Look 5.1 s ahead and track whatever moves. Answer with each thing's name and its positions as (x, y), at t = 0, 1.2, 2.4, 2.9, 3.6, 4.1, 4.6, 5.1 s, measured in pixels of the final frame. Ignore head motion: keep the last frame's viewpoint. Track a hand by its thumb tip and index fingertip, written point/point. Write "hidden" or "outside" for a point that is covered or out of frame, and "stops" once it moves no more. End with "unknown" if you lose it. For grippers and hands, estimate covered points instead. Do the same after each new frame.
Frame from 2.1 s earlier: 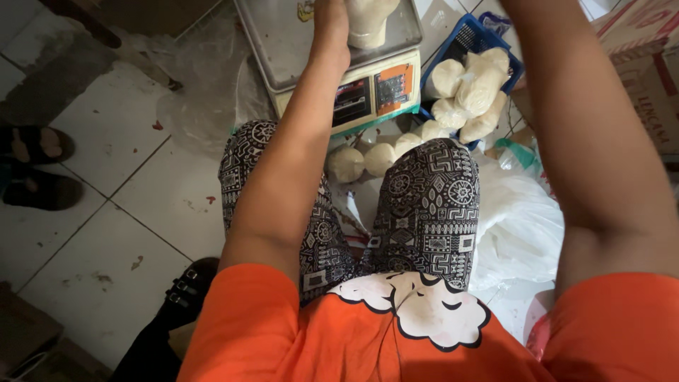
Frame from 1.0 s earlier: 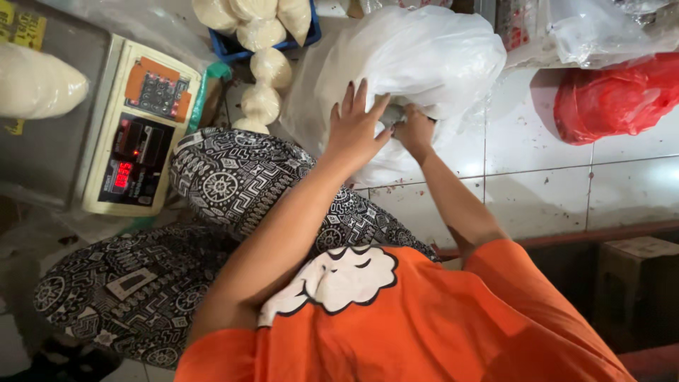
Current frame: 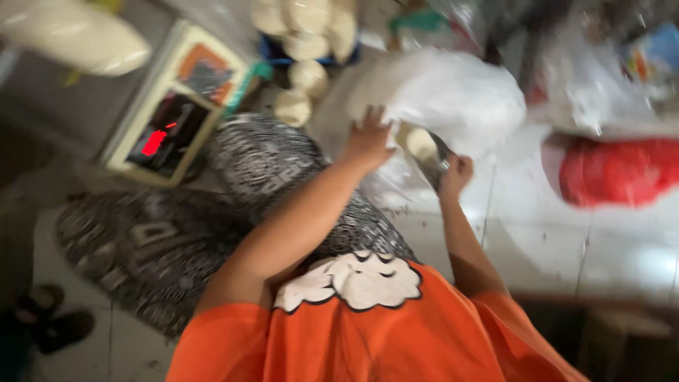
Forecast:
clear bag of sugar: (85, 37) (70, 43) (45, 59) (18, 62) (31, 79) (44, 34) (44, 34) outside
metal scoop: (426, 152) hidden hidden outside (205, 13) (460, 148) (398, 135) hidden
large white plastic sack: (430, 111) (402, 132) stops
left hand: (394, 151)/(391, 118) outside/(18, 46) (3, 67)/(21, 47) outside/(10, 47) (7, 64)/(22, 45) (77, 63)/(80, 53) (110, 79)/(114, 65) outside

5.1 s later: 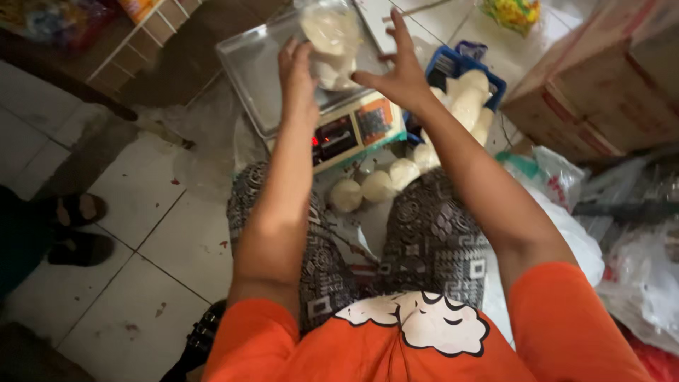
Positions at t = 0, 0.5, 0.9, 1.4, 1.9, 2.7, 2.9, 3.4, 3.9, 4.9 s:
clear bag of sugar: (332, 45) (338, 47) (443, 194) (469, 280) (481, 272) (472, 269) (472, 273) (464, 272) (498, 285) (506, 247)
left hand: (306, 50)/(294, 40) (317, 36)/(296, 18) (440, 188)/(430, 151) (456, 240)/(466, 229) (488, 272)/(481, 230) (469, 244)/(475, 211) (453, 224)/(454, 208) (463, 263)/(463, 242) (501, 272)/(498, 262) (494, 236)/(499, 229)
right hand: (356, 78)/(397, 11) (355, 9)/(351, 12) (479, 146)/(469, 141) (519, 238)/(514, 225) (501, 229)/(499, 221) (527, 183)/(525, 179) (515, 261)/(505, 235) (490, 277)/(485, 274) (533, 251)/(523, 270) (468, 265)/(466, 271)

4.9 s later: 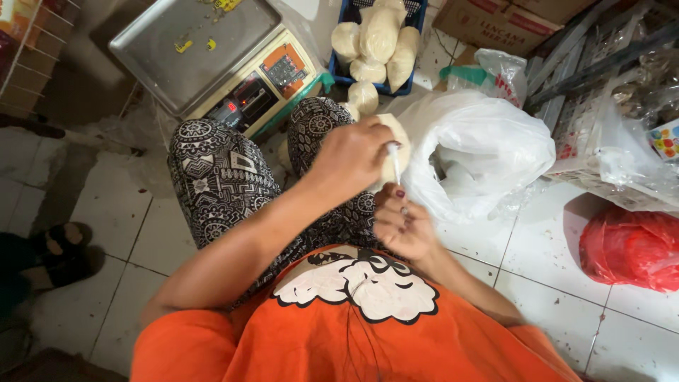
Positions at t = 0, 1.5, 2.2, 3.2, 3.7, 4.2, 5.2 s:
clear bag of sugar: (390, 154) (350, 146) (355, 162) (350, 159) (352, 159) (343, 155) (331, 178)
left hand: (389, 148)/(395, 141) (341, 156)/(338, 141) (353, 148)/(349, 145) (348, 152)/(347, 139) (339, 148)/(341, 136) (339, 139)/(333, 131) (327, 134)/(326, 131)
right hand: (398, 188)/(395, 194) (354, 168)/(355, 151) (368, 160)/(370, 155) (358, 146)/(356, 138) (355, 140)/(354, 131) (350, 131)/(355, 126) (338, 142)/(338, 137)

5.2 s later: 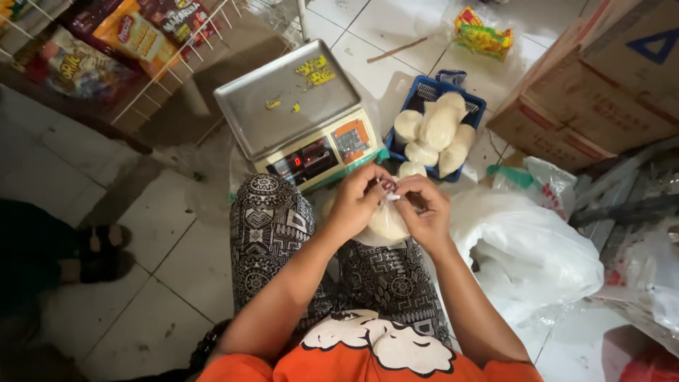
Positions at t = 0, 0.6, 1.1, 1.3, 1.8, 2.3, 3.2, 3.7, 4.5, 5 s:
clear bag of sugar: (384, 221) (382, 215) (392, 214) (398, 227) (404, 236) (408, 240) (411, 207) (495, 90) (437, 94) (438, 95)
left hand: (389, 181)/(389, 178) (388, 176)/(394, 172) (416, 216)/(408, 175) (417, 219)/(418, 198) (416, 212)/(420, 204) (417, 222)/(426, 214) (415, 221)/(401, 171) (519, 70)/(488, 40) (438, 78)/(427, 63) (446, 91)/(443, 69)
right hand: (398, 190)/(400, 185) (390, 187)/(395, 175) (399, 193)/(395, 191) (411, 211)/(409, 212) (426, 189)/(421, 194) (415, 227)/(415, 193) (406, 254)/(454, 195) (510, 92)/(525, 72) (441, 99)/(471, 83) (455, 108)/(464, 95)

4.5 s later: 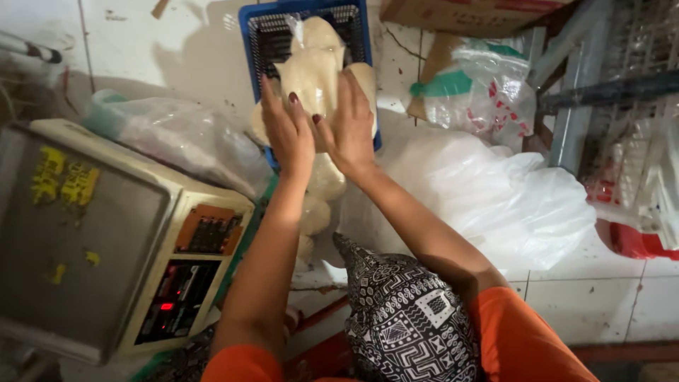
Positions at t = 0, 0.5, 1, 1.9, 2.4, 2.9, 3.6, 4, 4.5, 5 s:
large white plastic sack: (483, 202) (483, 202) (483, 202) (483, 202) (483, 202) (449, 203) (464, 211) (486, 221) (510, 252) (510, 252)
left hand: (296, 98)/(266, 78) (319, 106)/(295, 75) (355, 121)/(335, 86) (380, 156)/(381, 121) (424, 238)/(416, 197) (429, 227)/(396, 186) (392, 154)/(383, 134) (425, 200)/(409, 169) (438, 228)/(451, 195) (462, 229)/(468, 193)
right hand: (319, 120)/(345, 77) (345, 110)/(347, 86) (401, 71)/(409, 49) (516, 54)/(520, 47) (567, 263)/(607, 261) (457, 243)/(458, 235) (499, 266)/(503, 250) (512, 258)/(521, 252) (638, 191)/(636, 188) outside

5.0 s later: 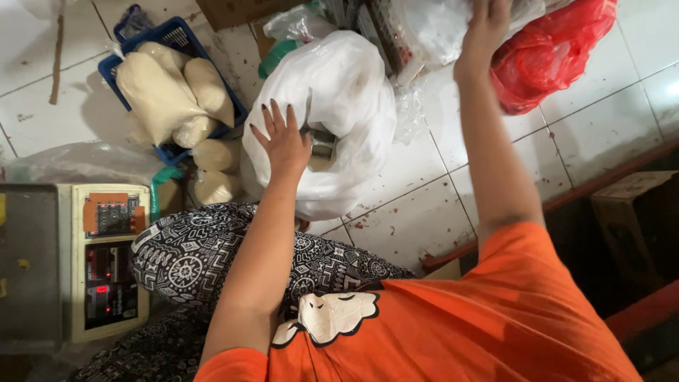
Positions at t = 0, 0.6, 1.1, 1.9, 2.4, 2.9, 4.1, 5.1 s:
empty clear plastic bag: hidden (297, 151) (210, 211) (196, 222) (203, 239) (202, 236) (223, 234) (239, 133)
left hand: (310, 137)/(290, 105) (280, 159)/(277, 154) (143, 240)/(143, 233) (94, 268)/(100, 268) (131, 260)/(95, 256) (177, 253)/(170, 245) (208, 245)/(201, 234) (242, 154)/(231, 131)
right hand: (477, 2)/(473, 7) (310, 132)/(306, 126) (283, 148)/(286, 149) (284, 121)/(288, 124) (262, 162)/(263, 161) (236, 225)/(239, 216) (235, 215)/(234, 205) (253, 173)/(238, 159)

